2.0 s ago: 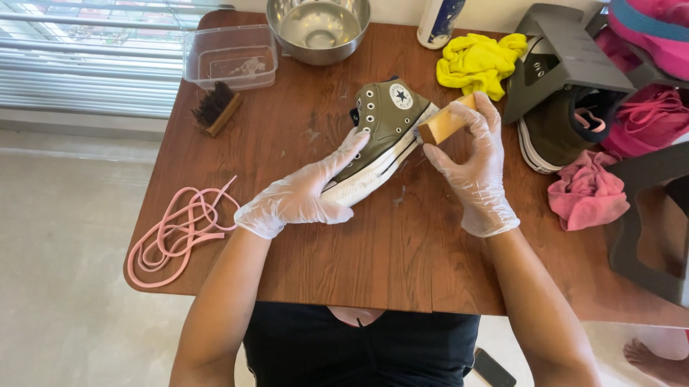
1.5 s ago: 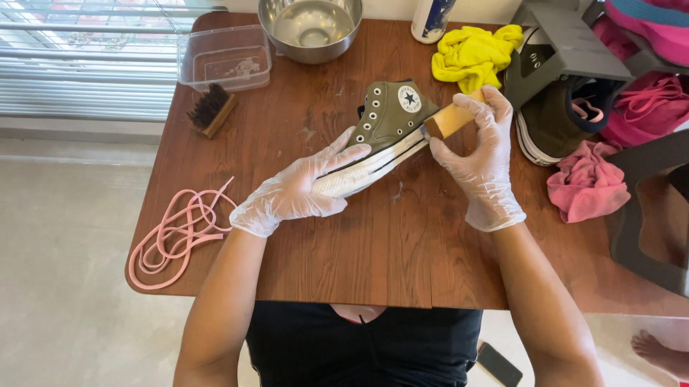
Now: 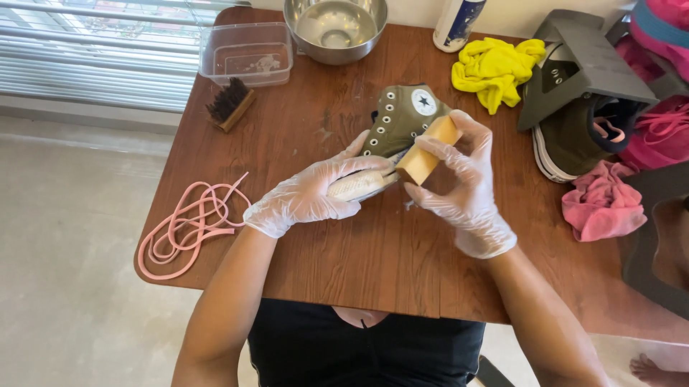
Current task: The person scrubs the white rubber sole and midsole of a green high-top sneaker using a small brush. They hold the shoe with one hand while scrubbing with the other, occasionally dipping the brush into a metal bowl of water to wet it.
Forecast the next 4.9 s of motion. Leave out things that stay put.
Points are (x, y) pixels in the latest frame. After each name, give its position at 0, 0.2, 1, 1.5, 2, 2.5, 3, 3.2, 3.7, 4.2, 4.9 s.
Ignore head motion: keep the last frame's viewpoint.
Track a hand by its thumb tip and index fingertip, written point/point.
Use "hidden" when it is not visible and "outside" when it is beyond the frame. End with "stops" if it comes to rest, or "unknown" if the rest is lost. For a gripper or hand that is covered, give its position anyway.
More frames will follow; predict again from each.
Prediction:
olive green high-top sneaker: (396, 138) (395, 138) (398, 140) (394, 138) (396, 140) (402, 143) (406, 146) stops
wooden brush with blue bristles: (430, 149) (474, 125) (444, 144) (472, 131) (489, 121) (489, 122) (490, 116) (491, 114) (486, 114) (483, 114) (515, 113)
left hand: (357, 210)/(390, 157) (358, 210)/(382, 146) (358, 213)/(382, 156) (355, 208)/(376, 152) (356, 209)/(378, 154) (356, 214)/(384, 161) (355, 219)/(387, 168) (354, 217)/(387, 166) (354, 215)/(387, 166) (357, 216)/(389, 165) (351, 217)/(385, 177)
right hand: (400, 183)/(422, 141) (440, 147)/(470, 111) (414, 168)/(436, 126) (441, 149)/(459, 112) (465, 133)/(490, 99) (470, 131)/(496, 101) (470, 129)/(498, 97) (473, 125)/(505, 95) (467, 133)/(491, 97) (484, 129)/(489, 96) (524, 116)/(531, 86)

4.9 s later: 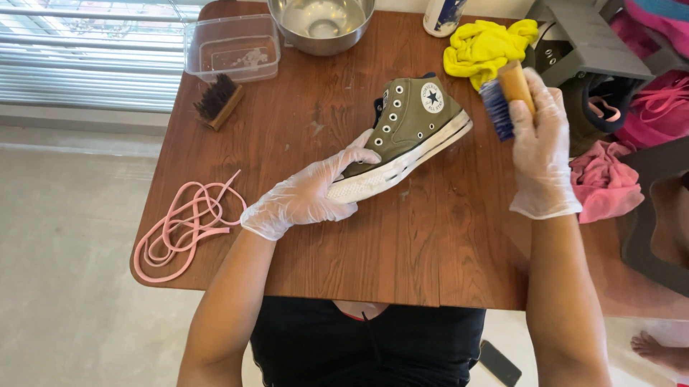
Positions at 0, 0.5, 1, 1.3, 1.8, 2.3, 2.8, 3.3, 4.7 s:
olive green high-top sneaker: (402, 139) (398, 136) (402, 138) (399, 137) (405, 141) (403, 140) (397, 138) (391, 143) (388, 145)
wooden brush with blue bristles: (510, 98) (467, 170) (500, 109) (479, 114) (485, 118) (489, 117) (484, 121) (472, 125) (448, 137)
left hand: (346, 211)/(378, 169) (346, 209)/(375, 167) (349, 211)/(377, 170) (348, 211)/(377, 168) (349, 209)/(386, 158) (348, 213)/(384, 160) (341, 207)/(383, 167) (344, 221)/(370, 169) (334, 217)/(370, 171)
right hand: (519, 101)/(526, 70) (471, 175)/(448, 153) (505, 119)/(511, 83) (485, 130)/(483, 93) (462, 136)/(481, 98) (466, 130)/(484, 99) (464, 140)/(476, 104) (457, 141)/(459, 105) (429, 156)/(426, 124)

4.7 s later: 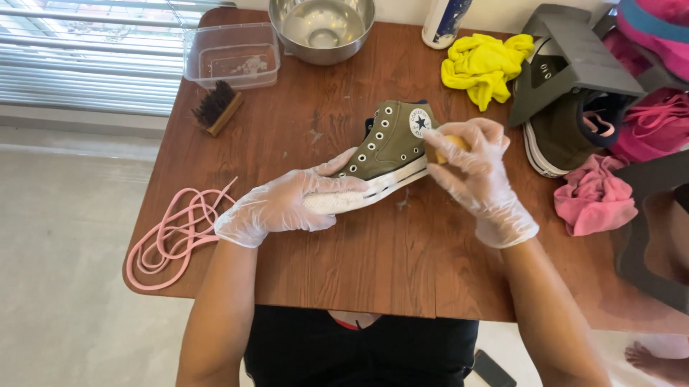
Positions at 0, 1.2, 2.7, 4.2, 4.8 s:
wooden brush with blue bristles: (447, 148) (492, 145) (486, 133) (474, 130) (466, 137)
right hand: (427, 167)/(425, 136) (476, 160)/(478, 113) (464, 147)/(477, 119) (456, 144)/(468, 110) (466, 157)/(466, 123)

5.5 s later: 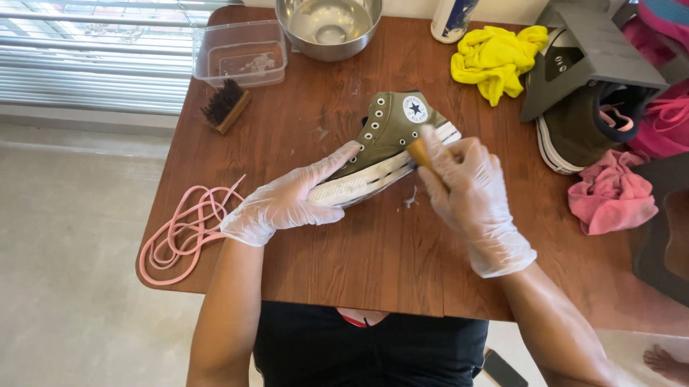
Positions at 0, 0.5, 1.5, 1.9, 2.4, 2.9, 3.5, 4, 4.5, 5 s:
wooden brush with blue bristles: (428, 159) (412, 163) (400, 177) (470, 128) (485, 122) (486, 127) (484, 128) (441, 154) (437, 146) (403, 171)
left hand: (342, 218)/(360, 146) (344, 216)/(357, 145) (346, 217)/(363, 146) (347, 219)/(365, 148) (345, 221)/(367, 149) (345, 222)/(374, 153) (344, 222)/(374, 152) (344, 220)/(371, 151) stops
right hand: (425, 172)/(422, 134) (409, 178)/(412, 138) (398, 186)/(395, 149) (466, 138)/(479, 98) (482, 129)/(493, 93) (477, 131)/(490, 95) (481, 128)/(488, 96) (438, 166)/(438, 131) (435, 160)/(440, 131) (398, 184)/(400, 146)

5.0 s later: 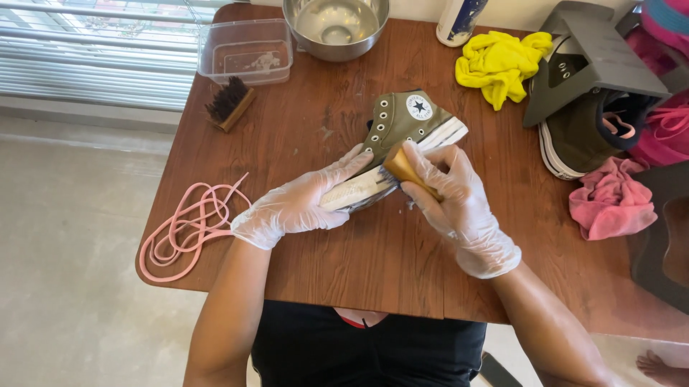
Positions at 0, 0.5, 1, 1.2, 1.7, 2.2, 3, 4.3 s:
olive green high-top sneaker: (395, 147) (393, 148) (397, 150) (393, 149) (393, 149) (394, 164) (391, 158) (388, 154)
wooden brush with blue bristles: (408, 173) (466, 137) (487, 132) (469, 139) (473, 135) (457, 161) (452, 161) (416, 186)
left hand: (346, 218)/(373, 151) (346, 218)/(374, 150) (347, 221)/(378, 153) (347, 218)/(373, 150) (347, 220)/(370, 149) (374, 179)/(368, 137) (393, 130)/(392, 138) (391, 124)/(374, 108)
right hand: (402, 186)/(405, 148) (463, 142)/(474, 111) (484, 137)/(497, 103) (468, 144)/(475, 117) (470, 144)/(482, 109) (461, 164)/(458, 134) (459, 173)/(461, 141) (395, 216)/(398, 174)

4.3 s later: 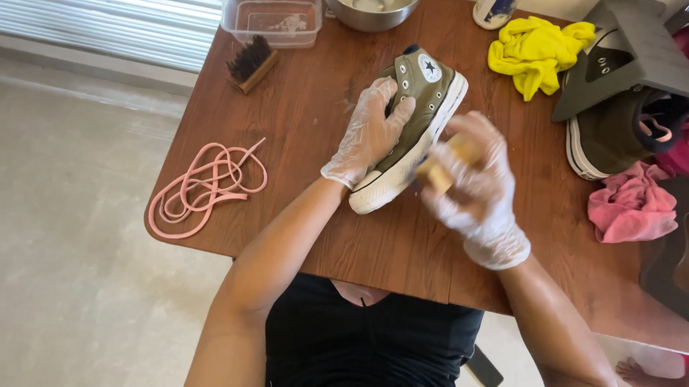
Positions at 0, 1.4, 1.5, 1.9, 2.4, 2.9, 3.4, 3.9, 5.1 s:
wooden brush with blue bristles: (447, 163) (421, 202) (431, 191) (423, 207) (477, 140) (410, 205) (460, 142) (459, 141) (456, 154)
left hand: (420, 100)/(403, 81) (423, 111)/(412, 107) (419, 112)/(410, 107) (426, 110)/(416, 105) (424, 105)/(416, 92) (425, 106)/(414, 89) (424, 108)/(417, 97) (427, 106)/(419, 101) (433, 112)/(426, 105)
right hand: (420, 193)/(430, 149) (386, 240)/(384, 217) (388, 220)/(402, 176) (392, 260)/(389, 233) (476, 153)/(491, 109) (382, 242)/(384, 217) (463, 156)/(470, 112) (460, 157)/(466, 112) (425, 189)/(422, 160)

